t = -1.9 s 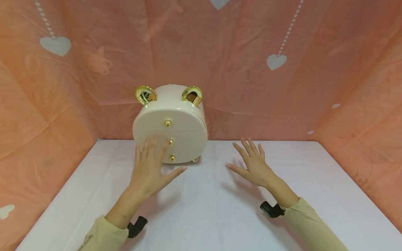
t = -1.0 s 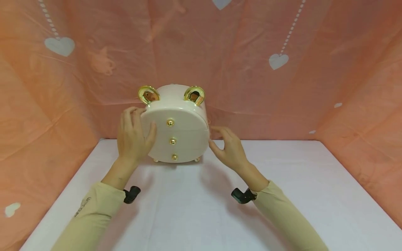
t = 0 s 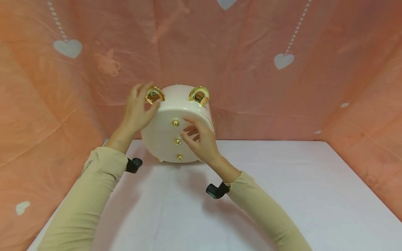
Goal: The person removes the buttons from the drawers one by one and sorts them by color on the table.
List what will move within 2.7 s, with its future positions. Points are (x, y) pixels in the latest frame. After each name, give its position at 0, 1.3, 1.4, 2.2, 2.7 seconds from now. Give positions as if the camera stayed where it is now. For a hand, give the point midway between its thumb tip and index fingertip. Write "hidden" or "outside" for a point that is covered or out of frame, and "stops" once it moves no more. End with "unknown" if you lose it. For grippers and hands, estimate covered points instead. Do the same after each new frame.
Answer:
cream arched drawer with gold knob: (176, 121) (175, 127) (175, 128) (175, 141) (175, 141)
right hand: (179, 126) (169, 135) (169, 137) (169, 154) (196, 127)

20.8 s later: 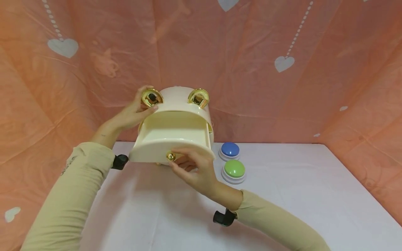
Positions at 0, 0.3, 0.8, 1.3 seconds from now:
cream arched drawer with gold knob: (172, 145) (172, 143) (174, 132) (175, 125)
right hand: (169, 160) (166, 158) (169, 143) (170, 132)

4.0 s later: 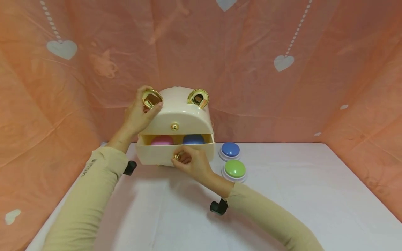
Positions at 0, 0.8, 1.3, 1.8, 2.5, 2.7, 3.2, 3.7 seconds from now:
cream rectangular drawer with gold knob: (175, 152) (175, 162) stops
blue button with white base: (193, 140) (193, 140) (193, 140) (193, 140) (193, 140) (188, 150) (186, 151) (183, 149)
right hand: (171, 159) (170, 173) (175, 169) (186, 144) (184, 146) (184, 149) (187, 155) (182, 150)

